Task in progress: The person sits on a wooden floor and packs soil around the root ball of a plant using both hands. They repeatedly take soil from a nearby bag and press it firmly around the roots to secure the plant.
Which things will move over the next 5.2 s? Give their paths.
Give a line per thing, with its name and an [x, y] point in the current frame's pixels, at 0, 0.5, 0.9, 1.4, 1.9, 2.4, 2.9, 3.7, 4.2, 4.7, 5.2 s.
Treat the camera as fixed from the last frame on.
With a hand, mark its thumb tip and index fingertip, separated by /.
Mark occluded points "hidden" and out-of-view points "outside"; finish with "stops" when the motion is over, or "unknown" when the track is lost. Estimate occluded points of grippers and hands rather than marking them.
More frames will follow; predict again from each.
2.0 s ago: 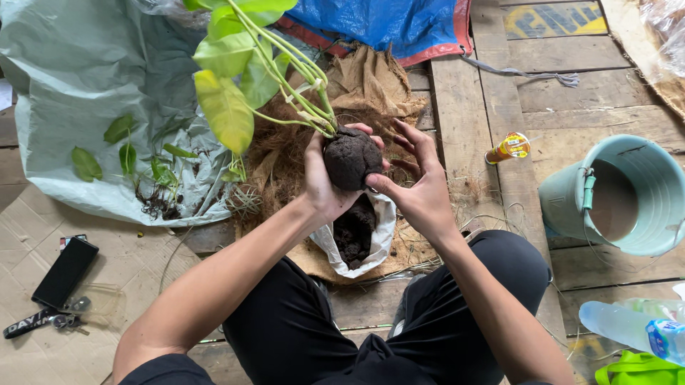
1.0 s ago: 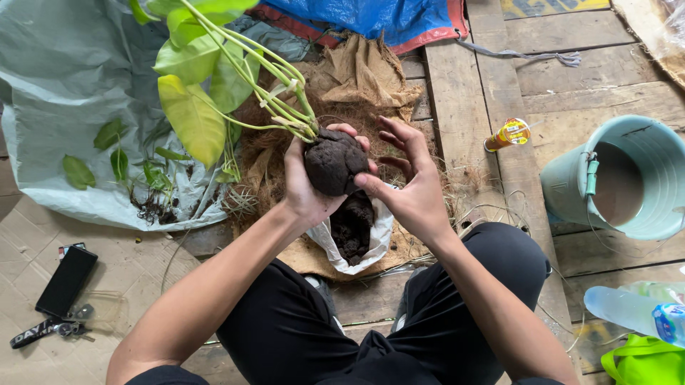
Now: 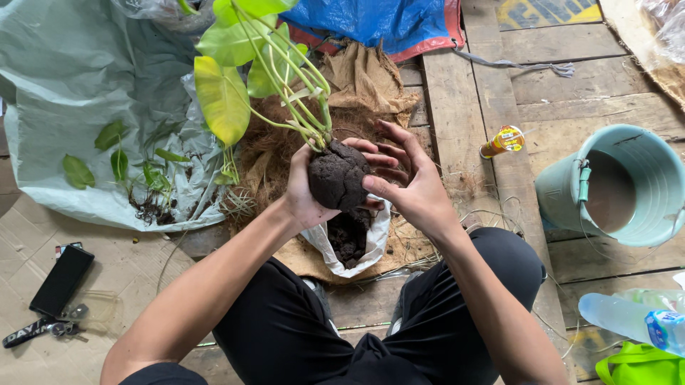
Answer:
leafy plant with soil root ball: [338, 176] [341, 176] [337, 165] [329, 148] [324, 153] [328, 153] [331, 152] stops
left hand: [310, 132]/[374, 149] [313, 134]/[375, 146] [316, 127]/[364, 138] [300, 112]/[353, 121] [292, 117]/[346, 125] [300, 118]/[351, 125] [304, 118]/[355, 125] stops
right hand: [363, 185]/[381, 122] [364, 183]/[370, 126] [402, 159]/[413, 121] [351, 226]/[359, 202] [361, 227]/[371, 206] [358, 227]/[366, 203] [348, 225]/[362, 215] [351, 229]/[374, 213] [349, 227]/[363, 201] [346, 224]/[361, 202] [356, 220]/[361, 203]

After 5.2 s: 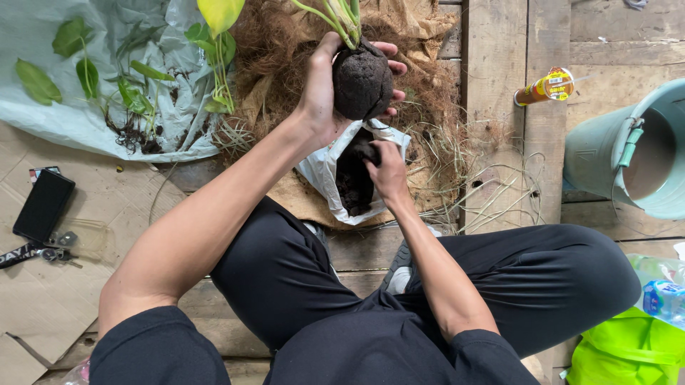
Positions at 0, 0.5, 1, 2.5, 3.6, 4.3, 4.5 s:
leafy plant with soil root ball: [362, 81] [357, 78] [353, 72] [356, 79] [388, 112] [377, 87] [362, 71]
dark clump of soil: [368, 152] [366, 167] [380, 157] hidden hidden hidden [413, 66]
left hand: [335, 29]/[394, 51] [330, 26]/[389, 48] [324, 18]/[383, 40] [328, 24]/[390, 51] [382, 59]/[424, 94] [349, 27]/[418, 54] [327, 11]/[403, 34]
right hand: [363, 160]/[372, 142] [360, 174]/[365, 154] [373, 149]/[376, 138] [353, 119]/[356, 123] [421, 135]/[421, 125] [403, 63]/[383, 65] [410, 65]/[401, 57]

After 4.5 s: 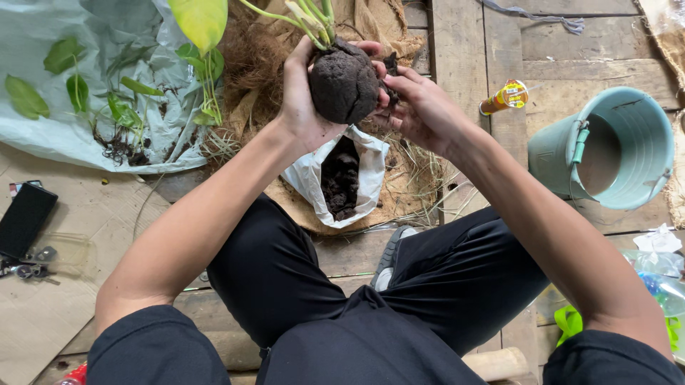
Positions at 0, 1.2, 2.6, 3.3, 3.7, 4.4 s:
leafy plant with soil root ball: [344, 83] [298, 67] [308, 73] [324, 75] [324, 75] [317, 67]
dark clump of soil: [391, 80] [369, 107] [368, 122] [364, 108] [359, 126] [364, 85]
left hand: [309, 30]/[379, 49] [250, 23]/[313, 22] [271, 32]/[325, 39] [288, 34]/[344, 40] [285, 33]/[344, 39] [277, 25]/[335, 28]
right hand: [388, 79]/[379, 72] [373, 110]/[377, 95] [365, 135]/[377, 112] [362, 118]/[380, 95] [366, 134]/[378, 119] [366, 77]/[363, 80]

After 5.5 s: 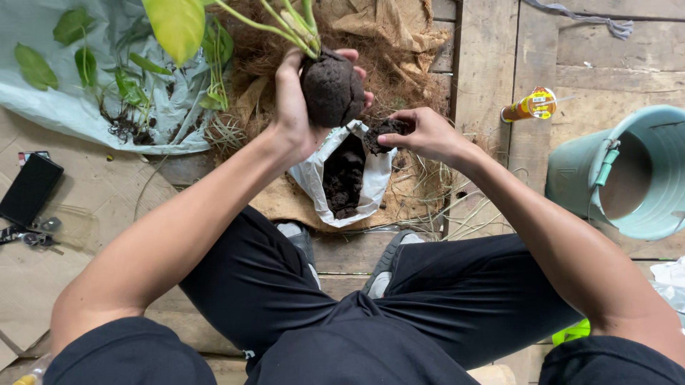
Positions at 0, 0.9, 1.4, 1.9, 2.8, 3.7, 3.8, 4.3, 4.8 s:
leafy plant with soil root ball: [332, 90] [350, 77] [350, 74] [349, 72] [346, 70] [336, 60] [335, 56] [332, 57] [341, 58]
dark clump of soil: [385, 135] [360, 157] [354, 164] [356, 159] [350, 157] [379, 114] [380, 109] [379, 108] hidden
left hand: [297, 43]/[355, 55] [320, 27]/[376, 47] [318, 23]/[373, 44] [318, 22]/[373, 41] [315, 22]/[371, 39] [299, 17]/[353, 28] [302, 14]/[350, 28] [301, 18]/[348, 33] [311, 17]/[356, 35]
right hand: [383, 144]/[387, 132] [351, 166]/[357, 150] [344, 172]/[354, 157] [349, 167]/[360, 152] [337, 162]/[342, 149] [366, 124]/[376, 106] [368, 122]/[380, 106] [388, 100]/[391, 91] [403, 111]/[406, 104]

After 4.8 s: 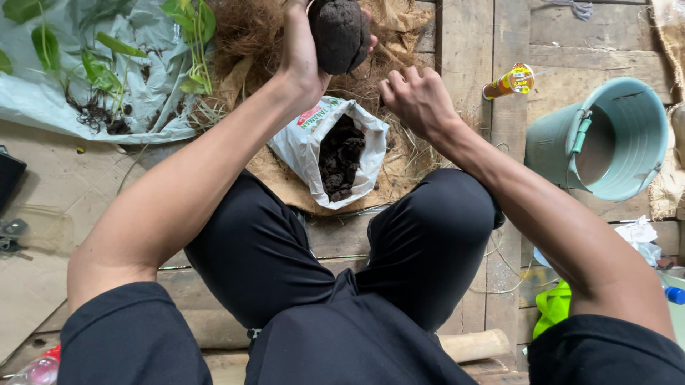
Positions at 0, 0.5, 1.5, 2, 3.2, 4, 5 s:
leafy plant with soil root ball: [339, 34] [342, 40] [337, 41] [331, 49] [352, 84] [344, 87] [341, 89]
dark clump of soil: hidden hidden [389, 85] [394, 110] [400, 54] [389, 77] [389, 77]
left hand: outside/[355, 9] outside/[357, 5] outside/[360, 6] outside/[354, 13] [340, 34]/[390, 57] [329, 33]/[379, 63] [328, 34]/[374, 66]
right hand: [398, 93]/[401, 86] [411, 100]/[417, 94] [384, 85]/[379, 83] [387, 115]/[377, 99] [399, 74]/[402, 38] [406, 66]/[402, 68] [413, 75]/[416, 47]

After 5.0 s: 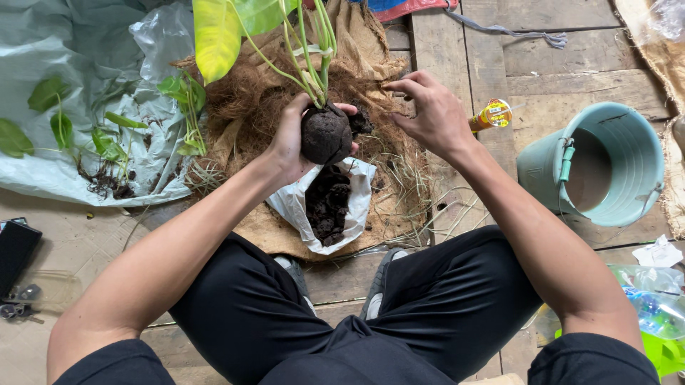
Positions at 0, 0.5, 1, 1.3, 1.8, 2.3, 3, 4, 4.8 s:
right hand: [389, 115]/[388, 90] [374, 128]/[369, 120] [377, 118]/[378, 119] [387, 108]/[385, 109] [378, 123]/[375, 109] [379, 117]/[382, 116] [381, 111]/[379, 111] [378, 123]/[376, 113] [389, 108]/[398, 106]

